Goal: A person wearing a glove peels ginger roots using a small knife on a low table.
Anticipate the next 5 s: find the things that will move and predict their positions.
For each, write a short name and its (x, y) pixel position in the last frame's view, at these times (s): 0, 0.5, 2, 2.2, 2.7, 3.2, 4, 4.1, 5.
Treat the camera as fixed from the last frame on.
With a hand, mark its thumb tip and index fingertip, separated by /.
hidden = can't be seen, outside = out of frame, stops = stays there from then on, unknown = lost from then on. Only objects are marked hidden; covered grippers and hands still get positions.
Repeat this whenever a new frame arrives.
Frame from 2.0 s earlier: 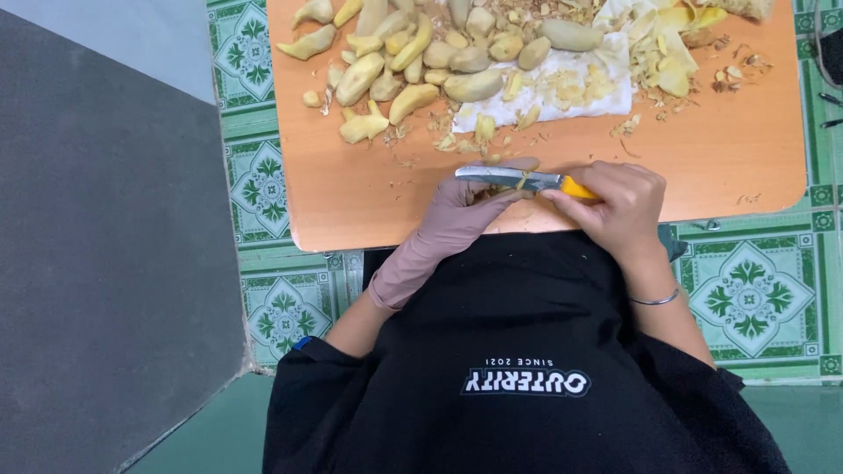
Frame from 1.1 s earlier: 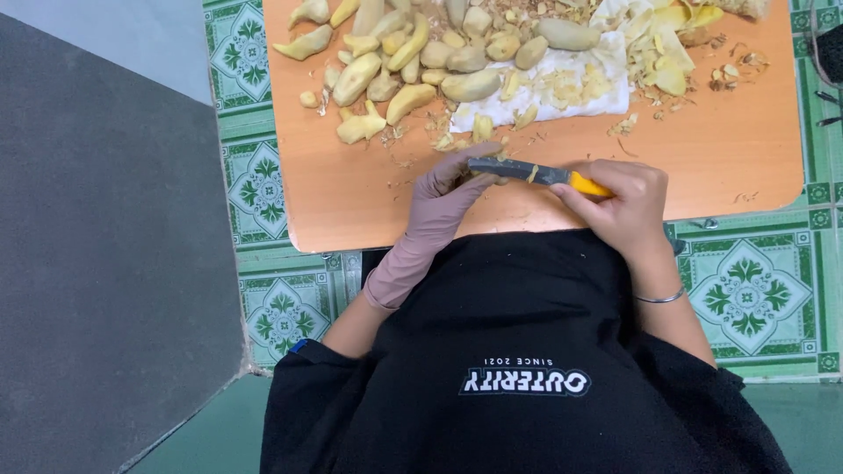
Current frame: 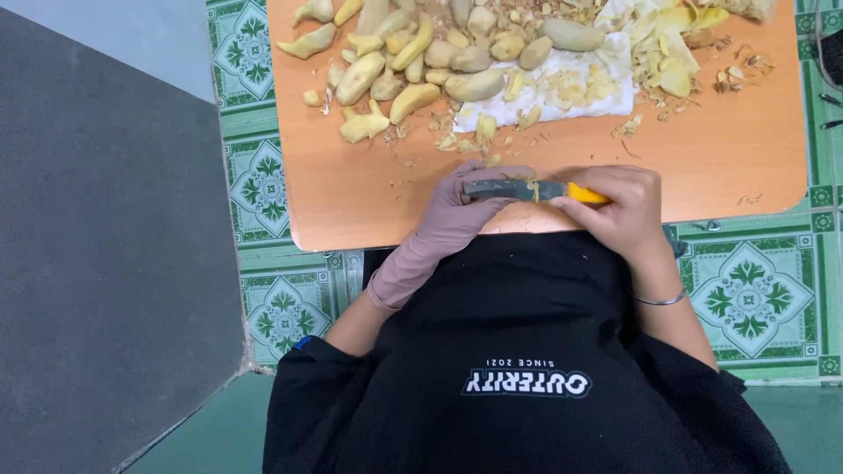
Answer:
small knife with yellow handle: (549, 191) (552, 184) (553, 185) (552, 181) (566, 156) (552, 186) (552, 187) (551, 188) (543, 197)
small knobby ginger piece: (490, 189) (488, 186) (493, 193) (493, 190) (496, 169) (497, 168) (492, 169) (490, 171) (498, 185)
left hand: (528, 201)/(513, 178) (519, 188)/(505, 167) (529, 197)/(514, 174) (520, 186)/(524, 178) (503, 183)/(503, 149) (503, 185)/(505, 155) (508, 192)/(507, 158) (506, 198)/(503, 161) (505, 200)/(505, 172)
right hand: (549, 196)/(573, 200) (555, 189)/(577, 195) (553, 190)/(580, 194) (551, 189)/(579, 193) (571, 168)/(588, 179) (552, 193)/(580, 187) (554, 194)/(581, 191) (554, 195)/(580, 190) (544, 201)/(575, 196)

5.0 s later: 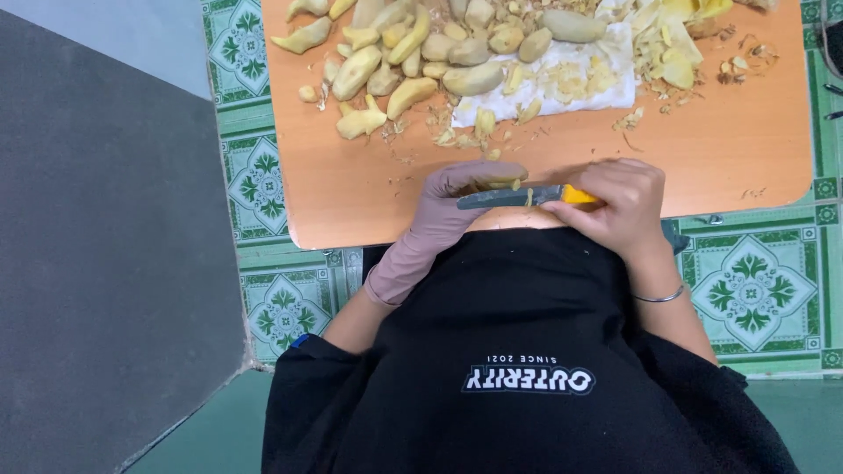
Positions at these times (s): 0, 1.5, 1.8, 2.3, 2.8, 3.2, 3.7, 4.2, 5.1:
small knife with yellow handle: (544, 195) (556, 189) (547, 187) (523, 200) (491, 186) (487, 187) (485, 185) (472, 175) (479, 185)
small knobby ginger piece: (498, 183) (493, 176) (488, 191) (457, 172) (456, 169) (454, 170) (452, 167) (450, 167) (444, 167)
left hand: (505, 198)/(505, 170) (509, 192)/(504, 172) (505, 198)/(524, 188) (459, 179)/(463, 157) (455, 175)/(454, 158) (454, 175)/(453, 157) (452, 174)/(451, 157) stops
right hand: (545, 199)/(576, 194) (557, 195)/(589, 197) (552, 199)/(576, 194) (544, 241)/(541, 209) (524, 231)/(504, 193) (521, 234)/(499, 193) (517, 230)/(497, 192) (506, 226)/(484, 179) (511, 235)/(490, 190)

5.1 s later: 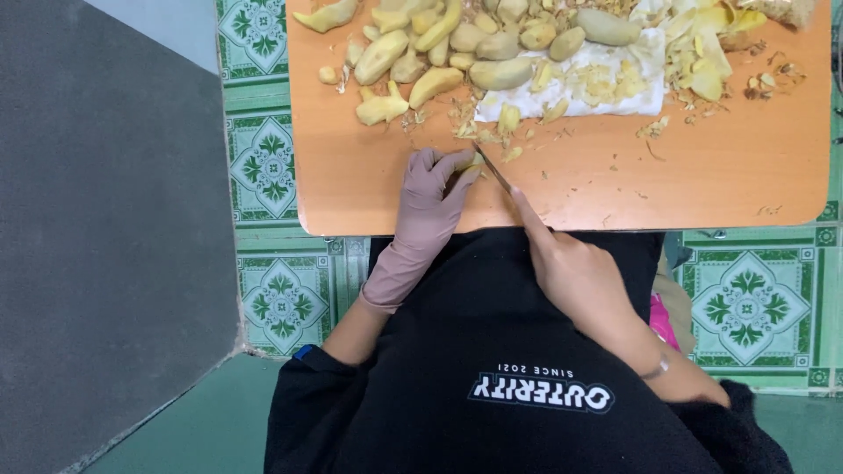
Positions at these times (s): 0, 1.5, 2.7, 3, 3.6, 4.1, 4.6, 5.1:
small knife with yellow handle: (506, 184) (579, 170) (751, 110) (749, 106) (757, 107) (754, 106) (755, 106) (769, 99)
small knobby ginger piece: (472, 162) (440, 124) (449, 127) stops
left hand: (477, 169)/(473, 155) (507, 181)/(529, 122) (483, 175)/(463, 191) (466, 174)/(463, 195) (405, 52)/outside outside (406, 11)/outside outside
right hand: (536, 239)/(518, 190) (600, 210)/(614, 176) (751, 145)/(739, 122) (747, 145)/(737, 123) (758, 148)/(744, 123) (753, 147)/(742, 123) (757, 146)/(738, 126) (772, 143)/(731, 123)

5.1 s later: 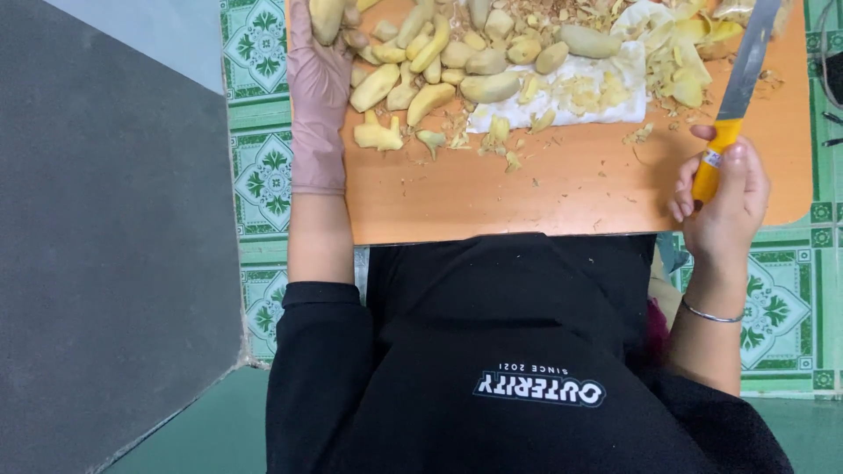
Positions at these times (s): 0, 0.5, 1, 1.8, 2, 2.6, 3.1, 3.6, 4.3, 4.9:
small knife with yellow handle: (734, 105) (663, 122) (555, 171) (554, 168) (534, 196) (538, 190) stops
long thick ginger root: (327, 16) (477, 152) (495, 159) (497, 160) (495, 156) (494, 156) (497, 155) stops
left hand: (300, 12)/outside (460, 142)/(493, 107) (520, 201)/(492, 119) (521, 200)/(495, 122) (521, 199)/(484, 114) (519, 202)/(485, 112) (517, 193)/(493, 114) (517, 189)/(495, 112) (517, 185)/(501, 111) (518, 185)/(505, 109)
right hand: (739, 146)/(701, 128) (663, 157)/(650, 147) (568, 184)/(577, 174) (576, 184)/(578, 172) (559, 201)/(567, 190) (559, 197)/(567, 186) stops

